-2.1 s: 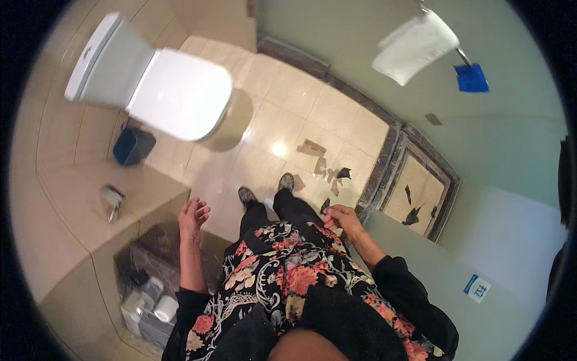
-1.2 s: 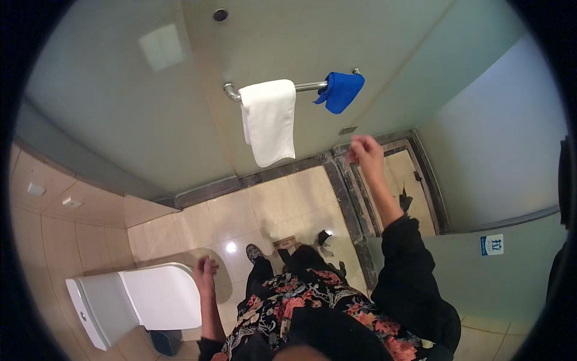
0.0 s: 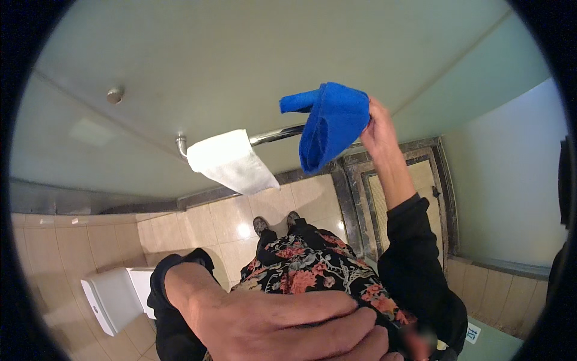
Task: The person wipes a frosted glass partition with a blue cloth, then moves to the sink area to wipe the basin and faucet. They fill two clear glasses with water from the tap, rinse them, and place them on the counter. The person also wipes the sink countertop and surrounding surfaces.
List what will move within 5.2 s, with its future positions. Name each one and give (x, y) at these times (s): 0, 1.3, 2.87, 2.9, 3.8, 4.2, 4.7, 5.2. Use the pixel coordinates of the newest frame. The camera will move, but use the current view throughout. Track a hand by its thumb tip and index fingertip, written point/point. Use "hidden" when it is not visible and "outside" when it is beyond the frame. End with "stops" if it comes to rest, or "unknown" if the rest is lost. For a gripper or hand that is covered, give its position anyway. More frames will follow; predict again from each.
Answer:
blue cloth: (332, 122) (243, 158) (242, 190) (243, 190) (239, 205) (251, 210) (253, 195) (249, 198)
left hand: (359, 354)/(381, 351) (245, 172)/(239, 158) (202, 149)/(214, 156) (205, 150)/(217, 158) (221, 242)/(210, 230) (244, 251)/(239, 239) (244, 218)/(244, 199) (232, 212)/(232, 201)
right hand: (361, 100)/(353, 96) (258, 160)/(259, 129) (254, 197)/(245, 180) (255, 199)/(245, 182) (286, 217)/(245, 192) (279, 214)/(234, 183) (278, 220)/(229, 192) (281, 229)/(231, 205)

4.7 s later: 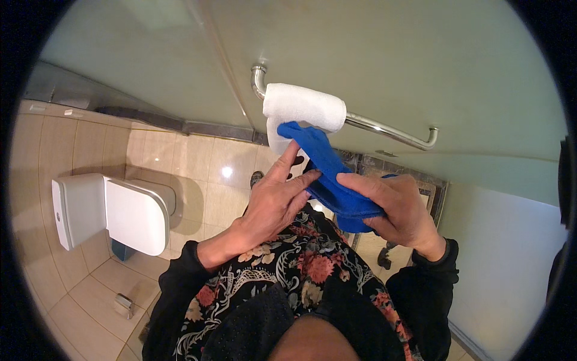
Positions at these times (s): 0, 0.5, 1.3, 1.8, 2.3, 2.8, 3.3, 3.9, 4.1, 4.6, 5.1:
blue cloth: (332, 176) (333, 179) (346, 164) (413, 108) hidden hidden hidden hidden hidden hidden hidden
left hand: (305, 192)/(317, 174) (301, 183)/(310, 173) (277, 131)/(284, 123) (345, 67)/(349, 55) unknown
right hand: (362, 219)/(345, 176) (364, 230)/(344, 193) (389, 197)/(371, 168) (458, 141)/(453, 134) unknown

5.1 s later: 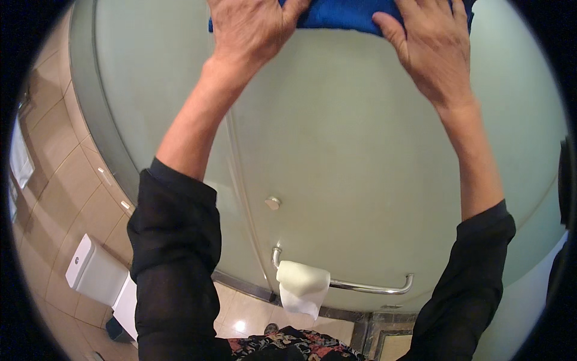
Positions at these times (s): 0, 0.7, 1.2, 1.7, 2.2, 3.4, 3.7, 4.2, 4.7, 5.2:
blue cloth: (341, 13) (317, 93) (333, 109) (343, 194) (394, 118) (447, 99) (438, 204) (531, 153) (535, 172) (523, 168)
left hand: outside (290, 79)/(256, 29) (318, 113)/(285, 65) (329, 207)/(329, 164) (377, 136)/(378, 80) (450, 78)/(457, 34) (424, 215)/(438, 181) (528, 152)/(545, 129) (526, 184)/(543, 164) (508, 185)/(534, 161)
right hand: (388, 17)/outside (354, 86)/(355, 39) (366, 138)/(365, 103) (373, 205)/(371, 181) (420, 131)/(434, 96) (482, 104)/(502, 76) (447, 214)/(463, 193) (532, 165)/(546, 150) (535, 182)/(547, 169) (526, 173)/(537, 157)

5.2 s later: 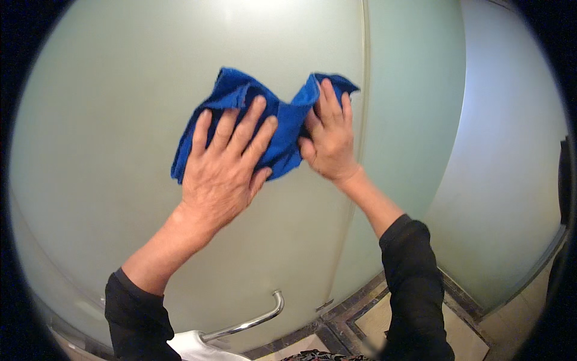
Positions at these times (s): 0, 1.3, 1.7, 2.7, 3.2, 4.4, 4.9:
blue cloth: (278, 131) hidden (78, 91) (74, 171) (80, 207) (174, 310) (193, 317)
right hand: (301, 129)/(305, 98) (127, 38)/outside (98, 47)/(108, 3) unknown

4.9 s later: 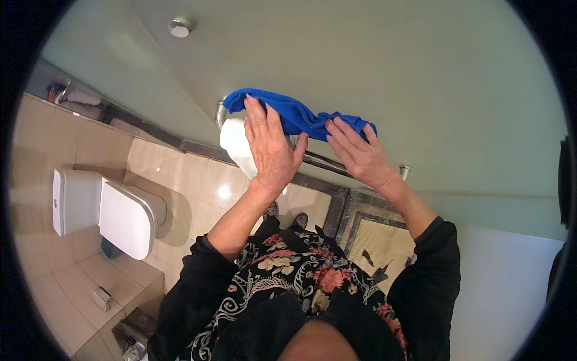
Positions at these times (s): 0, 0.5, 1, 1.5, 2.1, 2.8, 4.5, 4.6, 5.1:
blue cloth: (302, 117) (340, 89) (369, 109) (377, 140) (427, 93) (412, 101) (460, 154) (464, 151) (533, 168)
frosted glass door with chrome handle: (334, 59) (339, 41) (354, 32) (346, 51) (346, 47) (359, 32) (359, 32) (359, 32) (384, 81)
left hand: (301, 133)/(267, 95) (333, 106)/(294, 61) (356, 124)/(355, 107) (319, 145)/(310, 120) (315, 156)/(299, 143) (342, 132)/(325, 93) (437, 101)/(420, 99) (440, 99)/(420, 98) (515, 149)/(533, 159)
right hand: (341, 145)/(335, 132) (386, 124)/(381, 106) (387, 136)/(393, 122) (398, 160)/(411, 134) (467, 117)/(490, 98) (452, 128)/(470, 108) (488, 172)/(493, 175) (493, 171)/(497, 174) unknown

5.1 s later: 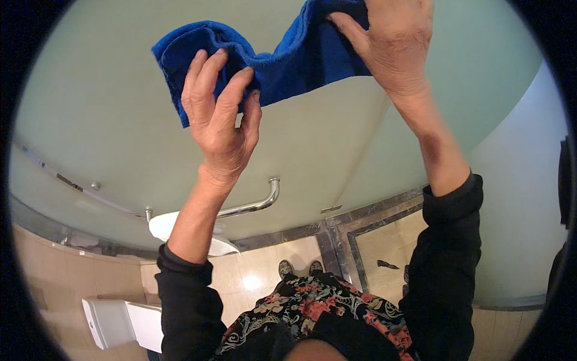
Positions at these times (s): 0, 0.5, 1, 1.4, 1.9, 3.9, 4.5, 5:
blue cloth: (270, 72) (279, 16) (278, 31) outside (336, 62) hidden hidden (370, 89)
frosted glass door with chrome handle: (261, 122) (266, 107) (261, 109) (202, 79) (205, 109) (309, 165) stops
left hand: (248, 89)/(249, 72) (250, 44)/(246, 9) (241, 45)/(237, 11) outside (317, 78)/(326, 51) unknown
right hand: (339, 11)/outside outside (330, 42)/(342, 15) outside (369, 68)/(390, 41) unknown

